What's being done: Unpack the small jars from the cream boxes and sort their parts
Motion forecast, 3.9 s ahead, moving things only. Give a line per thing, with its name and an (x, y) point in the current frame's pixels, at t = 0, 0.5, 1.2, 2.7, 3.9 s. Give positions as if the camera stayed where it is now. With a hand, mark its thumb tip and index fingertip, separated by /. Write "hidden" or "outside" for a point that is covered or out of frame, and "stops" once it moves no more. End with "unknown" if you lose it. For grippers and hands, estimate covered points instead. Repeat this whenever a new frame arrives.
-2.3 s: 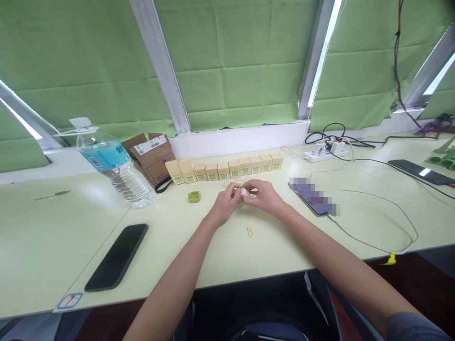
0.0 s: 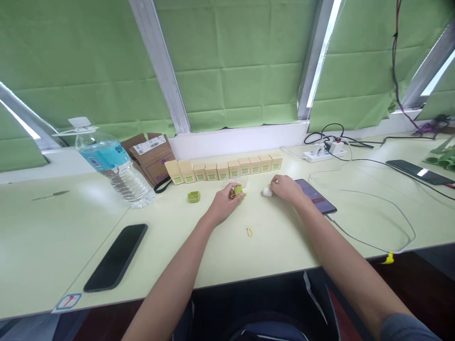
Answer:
right hand: (274, 185)/(272, 185) (271, 179)/(269, 179) (246, 194)/(242, 197) (244, 193)/(240, 192) (245, 195)/(244, 197)

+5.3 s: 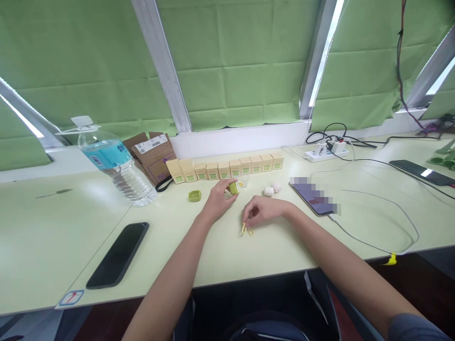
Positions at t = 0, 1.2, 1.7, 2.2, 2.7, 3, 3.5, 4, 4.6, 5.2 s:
small green jar base: (233, 189) (221, 183) (190, 186) hidden hidden hidden hidden hidden (191, 190) (191, 190)
small cream box: (200, 170) (200, 170) (200, 170) (200, 170) (200, 170) (200, 170) (200, 170) (201, 171) (200, 161) (243, 184)
left hand: (236, 195)/(238, 182) (226, 186)/(225, 183) (195, 184)/(194, 185) (198, 188)/(196, 190) (193, 187)/(195, 191) (190, 183)/(189, 181) (204, 175)/(209, 163) (204, 176)/(208, 165) (203, 161)/(204, 147) (241, 190)/(238, 177)
right hand: (248, 227)/(245, 228) (244, 206)/(246, 211) (243, 207)/(246, 211) (244, 206)/(247, 211) (244, 207)/(246, 211) (244, 207)/(246, 211) (243, 207)/(247, 212) (244, 206)/(246, 211) (243, 206)/(247, 211) (250, 178)/(245, 179)

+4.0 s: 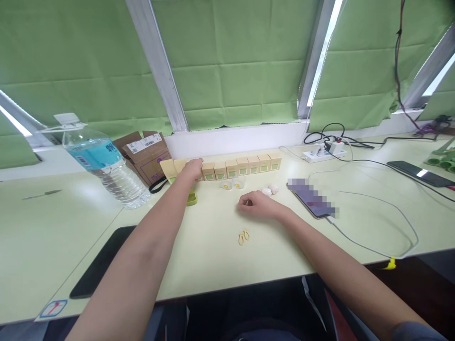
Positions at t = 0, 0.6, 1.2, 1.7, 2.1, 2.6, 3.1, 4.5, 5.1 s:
small cream box: (197, 171) (195, 161) (239, 186) (240, 192) (238, 188) (239, 189) (241, 190) (242, 189) (235, 191)
left hand: (199, 177)/(204, 165) (199, 162)/(200, 147) (238, 192)/(235, 178) (244, 204)/(239, 181) (227, 184)/(232, 180) (232, 188)/(232, 184) (233, 191)/(233, 183) (227, 197)/(233, 186) (222, 186)/(221, 178)
right hand: (240, 208)/(243, 214) (240, 209)/(244, 214) (246, 180)/(241, 180) (244, 184)/(241, 186) (242, 186)/(242, 180) (243, 188)/(241, 180) (244, 187)/(242, 181) (246, 186)/(243, 180) (242, 188)/(240, 184)

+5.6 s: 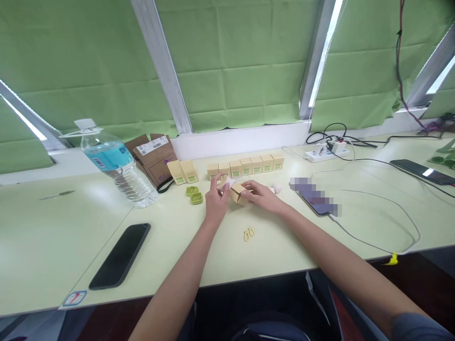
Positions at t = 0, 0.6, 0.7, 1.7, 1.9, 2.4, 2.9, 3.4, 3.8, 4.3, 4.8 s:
left hand: (229, 184)/(225, 175) (234, 188)/(229, 174) (232, 189)/(229, 177) (245, 196)/(245, 187) (245, 196)/(242, 187) (245, 197)/(241, 189) (248, 198)/(243, 191) (245, 200)/(247, 191) (247, 201)/(248, 186) (246, 200)/(243, 188) (245, 199)/(240, 186)
right hand: (242, 193)/(241, 188) (245, 187)/(248, 197) (246, 185)/(249, 198) (250, 182)/(254, 199) (250, 182)/(254, 198) (252, 186)/(244, 188) (248, 191)/(240, 188) (249, 190)/(244, 191) (250, 188)/(245, 190) (253, 184)/(248, 185) (256, 177)/(253, 178)

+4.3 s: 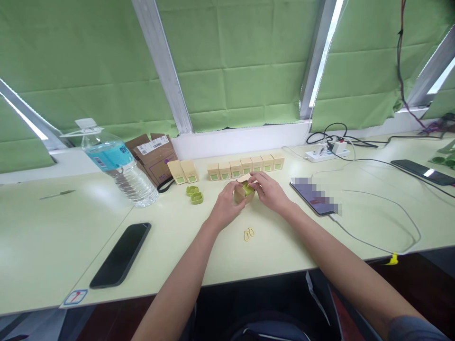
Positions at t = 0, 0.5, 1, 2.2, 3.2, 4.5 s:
small green jar base: (248, 189) (250, 185) (253, 181) (253, 203) hidden (255, 196)
right hand: (253, 184)/(249, 185) (257, 177)/(253, 178) (260, 172)/(259, 174) (247, 191)/(239, 191) (248, 203)/(249, 205) (248, 195)/(247, 201)

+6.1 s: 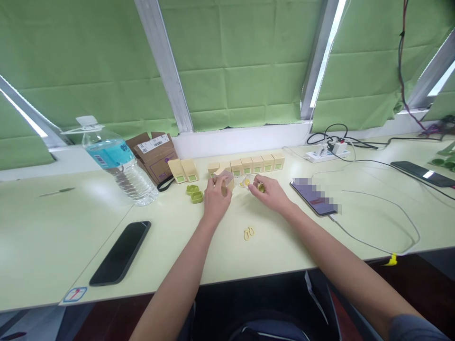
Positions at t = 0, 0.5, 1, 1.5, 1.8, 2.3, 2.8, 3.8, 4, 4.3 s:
small cream box: (226, 184) (218, 182) (222, 180) (220, 180) (220, 181) (223, 183) (229, 186) (213, 174) (199, 168) (193, 169)
small green jar base: (261, 188) (260, 176) (257, 176) (255, 175) (253, 172) (257, 170) (252, 195) (251, 191) (251, 192) hidden
left hand: (227, 190)/(229, 177) (221, 188)/(221, 178) (224, 186)/(220, 170) (223, 186)/(218, 170) (222, 185)/(216, 170) (224, 186)/(220, 170) (237, 190)/(222, 167) (223, 176)/(212, 170) (208, 169)/(196, 163) (203, 170)/(190, 166)
right hand: (250, 186)/(257, 191) (255, 183)/(260, 180) (257, 185)/(257, 180) (255, 185)/(253, 178) (253, 182)/(251, 173) (251, 175)/(254, 169) (241, 198)/(240, 182) (244, 191)/(240, 186) (243, 192)/(240, 188) (243, 192)/(240, 190)

